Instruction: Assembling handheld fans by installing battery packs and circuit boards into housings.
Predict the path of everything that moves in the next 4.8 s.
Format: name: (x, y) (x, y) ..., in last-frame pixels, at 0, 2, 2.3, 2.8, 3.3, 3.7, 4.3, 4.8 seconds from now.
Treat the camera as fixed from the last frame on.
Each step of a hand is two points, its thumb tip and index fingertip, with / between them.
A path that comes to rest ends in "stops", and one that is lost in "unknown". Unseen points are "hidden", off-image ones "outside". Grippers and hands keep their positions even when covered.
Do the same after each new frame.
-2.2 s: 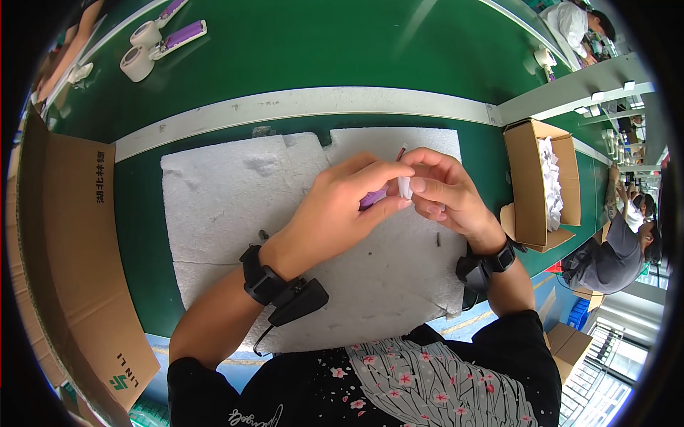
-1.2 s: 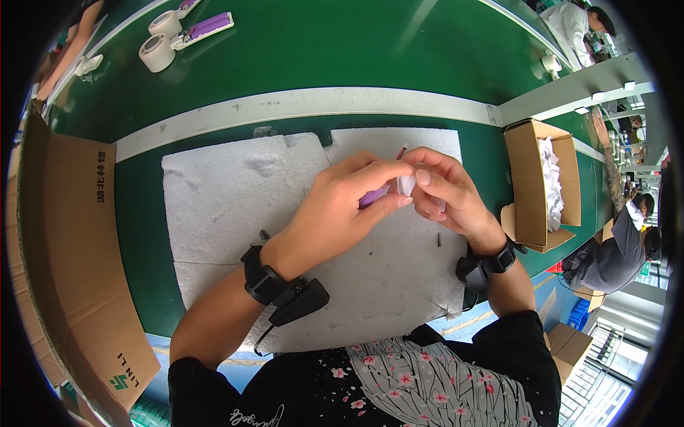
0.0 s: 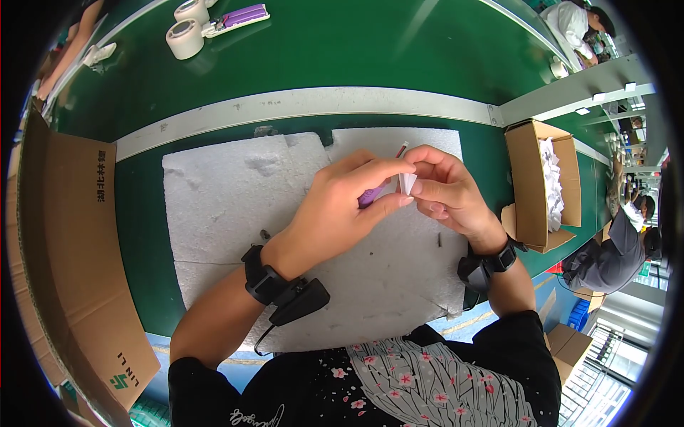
white paper scrap: (407, 184) (407, 188) (408, 188) (408, 186) (408, 187) (409, 185) (409, 188) (404, 199)
right hand: (412, 188)/(400, 165) (412, 186)/(403, 172) (411, 186)/(401, 172) (410, 188)/(398, 170) (409, 189)/(401, 173) (410, 188)/(408, 176) (409, 186)/(415, 181) (406, 191)/(407, 189)

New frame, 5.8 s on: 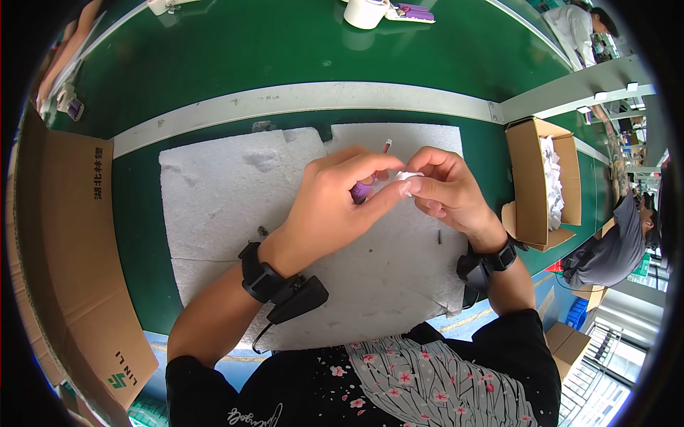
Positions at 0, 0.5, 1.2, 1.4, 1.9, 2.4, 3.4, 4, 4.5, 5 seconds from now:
purple battery pack: (361, 191) (364, 191) (365, 194) (367, 196) (376, 215) (379, 209) (395, 194) (379, 163) (344, 137) (358, 133)
white paper scrap: (408, 180) (404, 183) (411, 185) (411, 190) (415, 210) (413, 207) (422, 184) hidden hidden hidden
white handheld fan housing: (168, 4) (168, 4) (168, 4) (168, 4) (168, 4) (168, 4) (168, 4) (168, 4) (168, 4) outside
left hand: (395, 183)/(395, 173) (391, 181)/(390, 177) (402, 192)/(398, 180) (403, 197)/(405, 181) (411, 231)/(426, 201) (414, 227)/(423, 200) (420, 211)/(427, 177) (401, 161)/(404, 141) (359, 121)/(354, 116) (375, 114)/(364, 115)
right hand: (408, 183)/(410, 179) (406, 184)/(407, 180) (411, 186)/(410, 182) (408, 194)/(408, 188) (408, 217)/(414, 202) (414, 206)/(408, 203) (424, 169)/(415, 169) (595, 159)/(601, 155) (345, 14)/outside outside

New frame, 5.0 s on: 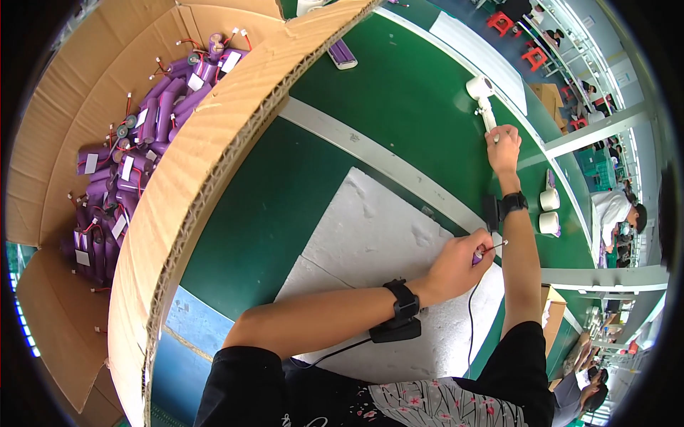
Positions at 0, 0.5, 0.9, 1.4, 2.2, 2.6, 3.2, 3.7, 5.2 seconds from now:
purple battery pack: (478, 255) (459, 222) (482, 257) (486, 327) (470, 305) (466, 316) (455, 319) (454, 320) (465, 322)
white handheld fan housing: (486, 110) (497, 248) (480, 294) (488, 274) (482, 286) (480, 289) (475, 288) (473, 289) (479, 293)
small green circuit board: hidden hidden hidden (438, 281) (438, 283) (439, 297) (433, 304) (438, 290) (444, 306)
left hand: (493, 251)/(487, 248) (478, 214)/(473, 211) (498, 269)/(500, 266) (491, 333)/(502, 328) (440, 300)/(454, 277) (434, 308)/(455, 293) (426, 302)/(448, 304) (424, 298)/(446, 304) (435, 315)/(471, 295)
right hand: (490, 136)/(495, 134) (482, 277)/(492, 275) (453, 317)/(468, 305) (459, 313)/(483, 300) (455, 302)/(472, 291) (448, 309)/(466, 300) (440, 318)/(452, 305) (438, 320)/(450, 307) (451, 316)/(460, 303)

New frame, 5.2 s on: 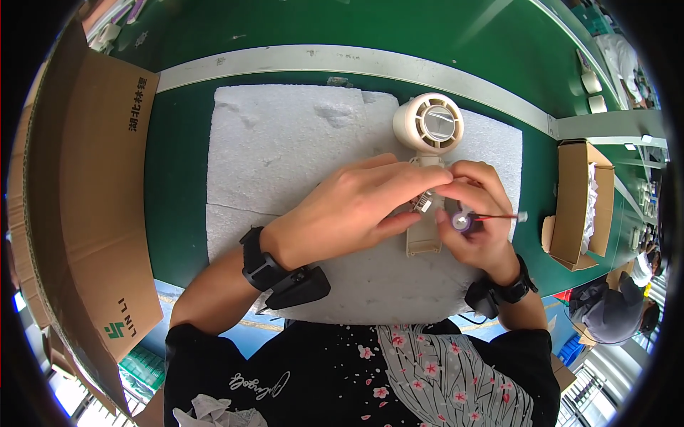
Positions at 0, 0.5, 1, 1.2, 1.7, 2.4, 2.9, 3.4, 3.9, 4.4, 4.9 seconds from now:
purple battery pack: (463, 219) (459, 209) (461, 200) (459, 200) (462, 194) (461, 195) (464, 195) (460, 195) (459, 197) (459, 198) (466, 198)
small green circuit board: (423, 201) (425, 201) (428, 194) (428, 192) (429, 184) (427, 185) (427, 185) (427, 181) (426, 181) (430, 179) (434, 185)
left hand: (411, 219)/(448, 175) (411, 221)/(451, 171) (409, 207)/(445, 159) (406, 199)/(432, 142) (406, 201)/(434, 143) (410, 201)/(436, 147) (406, 200)/(438, 150) (409, 197)/(437, 147) (408, 198)/(437, 149) (412, 189)/(439, 152) (413, 193)/(441, 178)
right hand: (442, 214)/(438, 192) (436, 204)/(435, 186) (437, 201)/(443, 182) (436, 201)/(440, 181) (434, 194)/(446, 172) (434, 193)/(445, 173) (437, 191)/(446, 174) (434, 187)/(443, 171) (434, 189)/(442, 172) (433, 189)/(441, 172) (460, 175)/(456, 167)

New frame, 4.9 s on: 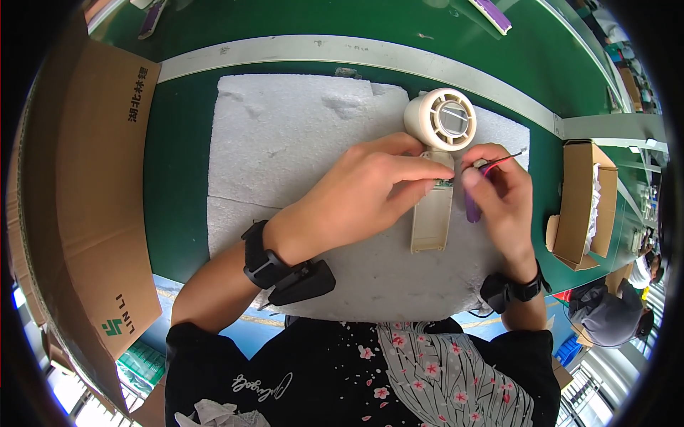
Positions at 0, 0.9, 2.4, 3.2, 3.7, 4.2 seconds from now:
purple battery pack: (473, 194) (464, 201) (465, 211) (471, 209) (466, 211) (465, 215)
left hand: (420, 188)/(450, 173) (438, 198)/(455, 161) (421, 185)/(451, 157) stops
right hand: (468, 170)/(464, 162) (444, 194)/(447, 190) (445, 195)/(447, 189) (445, 194)/(445, 190) (441, 197)/(440, 187) (442, 198)/(446, 190)

